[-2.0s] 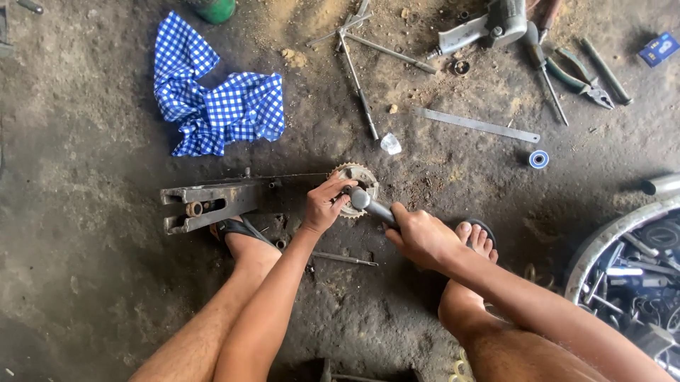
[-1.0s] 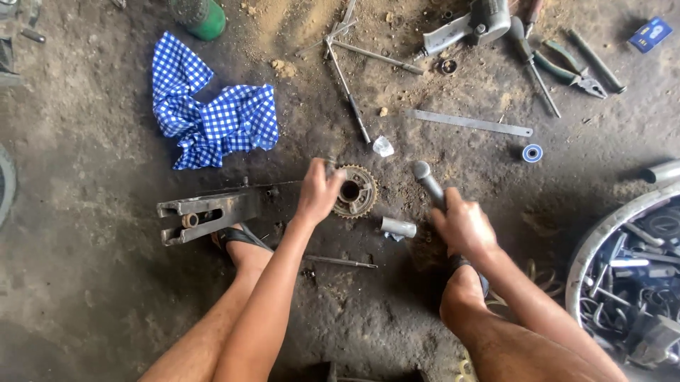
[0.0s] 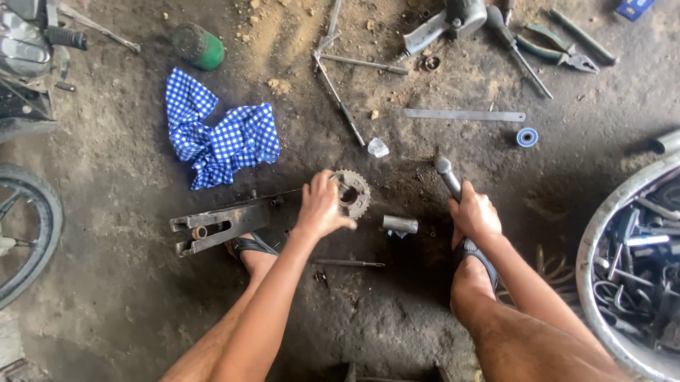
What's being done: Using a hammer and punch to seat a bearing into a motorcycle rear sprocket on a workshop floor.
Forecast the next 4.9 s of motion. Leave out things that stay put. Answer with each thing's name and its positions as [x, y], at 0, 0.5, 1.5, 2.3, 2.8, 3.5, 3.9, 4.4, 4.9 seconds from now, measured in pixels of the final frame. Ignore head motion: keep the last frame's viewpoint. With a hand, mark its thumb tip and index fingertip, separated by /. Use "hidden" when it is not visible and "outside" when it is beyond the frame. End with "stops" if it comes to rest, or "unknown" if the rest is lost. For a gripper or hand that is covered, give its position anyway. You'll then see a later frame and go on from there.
steel hammer: [465, 208] [467, 207] [435, 216] [424, 222] [420, 221] [373, 222] [392, 219] [422, 215] [407, 223]
dark steel punch: [336, 183] [347, 184] [361, 190] [356, 191] [327, 195] hidden hidden [351, 189] [352, 191]
left hand: [349, 218]/[333, 182] [356, 193]/[353, 181] [365, 195]/[364, 183] [360, 196]/[357, 186] [342, 195]/[336, 188] [339, 194]/[341, 195] [345, 203]/[340, 195] [354, 194]/[354, 183] [362, 196]/[362, 183]
right hand: [448, 203]/[461, 201] [449, 203]/[461, 200] [412, 213]/[418, 213] [401, 220]/[410, 223] [399, 222]/[406, 218] [360, 233]/[365, 216] [377, 232]/[385, 221] [400, 216]/[410, 215] [388, 219]/[397, 217]

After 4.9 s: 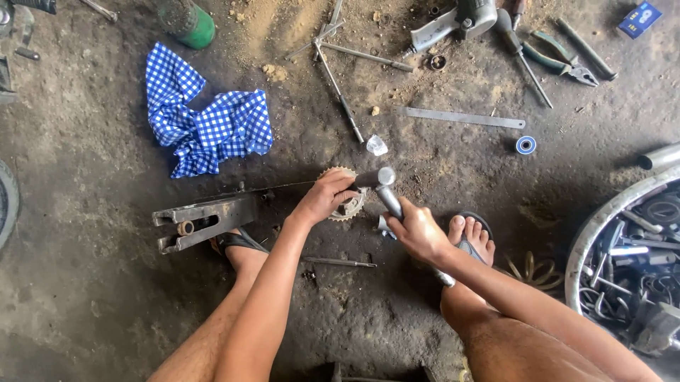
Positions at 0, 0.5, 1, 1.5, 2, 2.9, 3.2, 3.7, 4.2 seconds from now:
steel hammer: [407, 224] [412, 232] [412, 218] [384, 224] [392, 230] [406, 226] [440, 202] [422, 218] [399, 230]
dark steel punch: [350, 187] [348, 195] [324, 194] [328, 202] [336, 201] [350, 191] [355, 191] [331, 192] [331, 202]
left hand: [360, 192]/[360, 179] [358, 196]/[358, 183] [340, 195]/[336, 186] [343, 197]/[341, 190] [340, 201]/[340, 192] [359, 197]/[361, 182] [360, 196]/[363, 181] [342, 194]/[340, 182] [341, 202]/[338, 192]
right hand: [388, 219]/[396, 217] [398, 226]/[402, 227] [390, 216]/[397, 214] [373, 234]/[379, 222] [380, 239]/[387, 224] [387, 223]/[393, 220] [420, 204]/[418, 204] [402, 212]/[409, 219] [382, 237]/[389, 223]

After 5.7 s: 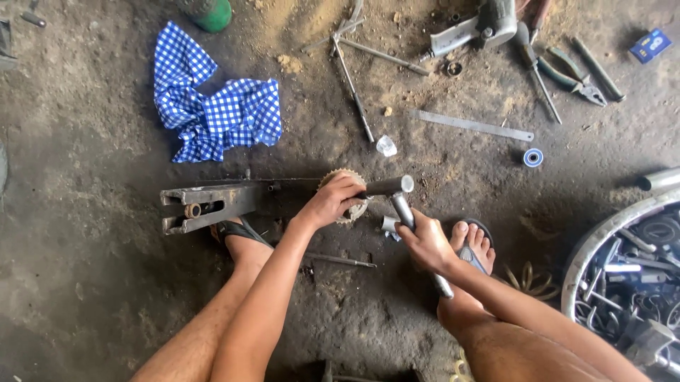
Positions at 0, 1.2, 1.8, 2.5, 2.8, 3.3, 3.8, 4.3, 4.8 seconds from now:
steel hammer: [415, 233] [402, 231] [410, 227] [416, 238] [410, 240] [419, 234] [410, 242] [407, 244] [420, 221]
dark steel punch: [359, 194] [342, 199] [347, 197] [360, 201] [357, 200] [364, 202] [358, 200] [352, 202] [338, 195]
left hand: [367, 201]/[369, 188] [352, 201]/[352, 190] [354, 201]/[355, 191] [363, 202]/[364, 194] [361, 204]/[363, 194] [367, 205]/[368, 195] [365, 203]/[365, 194] [362, 200]/[359, 193] [348, 195]/[346, 185]
right hand: [397, 227]/[402, 227] [389, 241]/[397, 229] [396, 233]/[403, 221] [398, 236]/[404, 236] [394, 241]/[399, 237] [403, 228]/[408, 239] [392, 240]/[399, 243] [393, 240]/[395, 240] [396, 223]/[402, 222]

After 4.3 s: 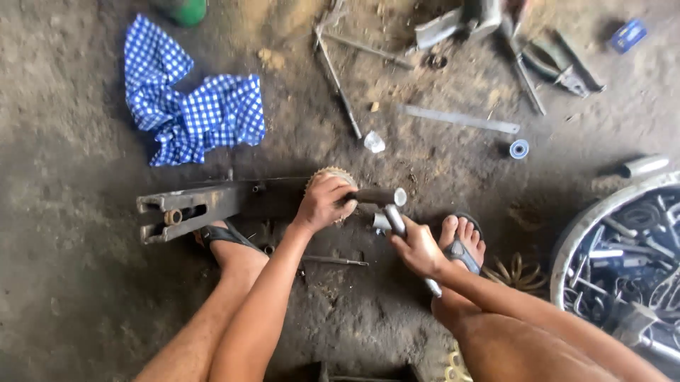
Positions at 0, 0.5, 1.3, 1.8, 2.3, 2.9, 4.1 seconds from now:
steel hammer: [406, 239] [420, 215] [392, 224] [422, 223] [425, 225] [425, 214] [410, 214]
dark steel punch: [350, 196] [335, 189] [336, 196] [358, 195] [359, 191] [332, 186] [344, 197]
left hand: [360, 194]/[358, 187] [346, 189]/[343, 179] [342, 192]/[343, 185] [362, 195]/[363, 187] [364, 193]/[364, 186] [348, 188]/[345, 177] [351, 199]/[350, 189]
right hand: [392, 235]/[394, 235] [395, 218]/[401, 217] [388, 233]/[391, 216] [399, 223]/[409, 230] [406, 226]/[410, 232] [403, 211]/[409, 216] [385, 219]/[397, 211]

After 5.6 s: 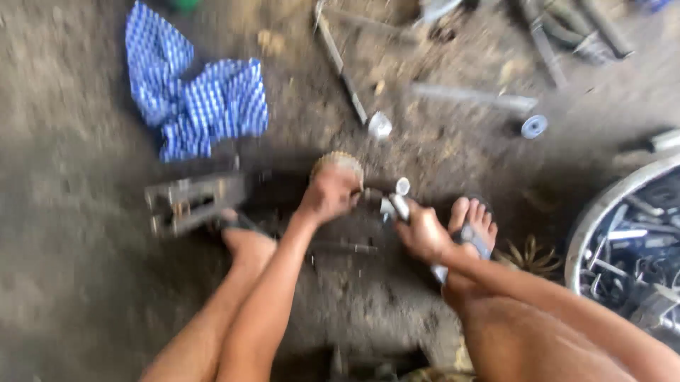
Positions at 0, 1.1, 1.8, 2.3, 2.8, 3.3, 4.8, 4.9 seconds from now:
steel hammer: [411, 223] [388, 215] [410, 221] [409, 222] [412, 232] [404, 232] [497, 187] [512, 191]
dark steel punch: [355, 194] [334, 199] [342, 199] [344, 199] [353, 198] [352, 195] [339, 207] [356, 242]
left hand: [360, 197]/[357, 189] [349, 194]/[346, 186] [354, 197]/[349, 187] [350, 199]/[348, 191] [359, 197]/[358, 192] [361, 195]/[359, 190] [347, 212]/[345, 207] [357, 230]/[355, 214]
right hand: [396, 232]/[406, 234] [381, 226]/[385, 215] [391, 230]/[397, 210] [388, 228]/[403, 223] [393, 227]/[401, 238] [388, 234]/[398, 240] [471, 189]/[483, 178] [491, 190]/[502, 182]

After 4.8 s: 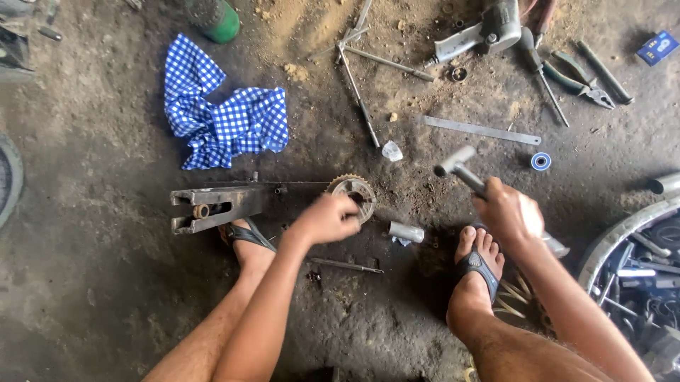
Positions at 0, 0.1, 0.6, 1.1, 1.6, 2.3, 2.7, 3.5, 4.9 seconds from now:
steel hammer: [501, 204] [516, 208] [532, 216] stops
rear sprocket with hub: [351, 199] [351, 199] [362, 194] [327, 177] [395, 214] [435, 186] [426, 171] [432, 180] [432, 180]
dark steel punch: [348, 216] [363, 251] [353, 268] stops
short silver metal cylinder: [406, 231] [406, 231] [406, 231] [391, 249] [378, 280] stops
small worn metal bearing: hidden hidden hidden hidden hidden [338, 207] [340, 196] hidden [415, 195]
left hand: [356, 222]/[354, 217] [364, 240]/[363, 225] [364, 215]/[358, 173] [291, 179]/[313, 158] [360, 200]/[379, 190] [337, 215]/[338, 198] [339, 215]/[348, 200] [343, 202]/[340, 198] [415, 196]/[407, 191]
right hand: [476, 204]/[488, 195] [495, 207]/[506, 199] [469, 224]/[474, 211] [390, 243]/[400, 236] [421, 219]/[426, 208] [449, 191]/[455, 191] [431, 193]/[443, 188] [453, 231]/[451, 226] [493, 201]/[504, 195]

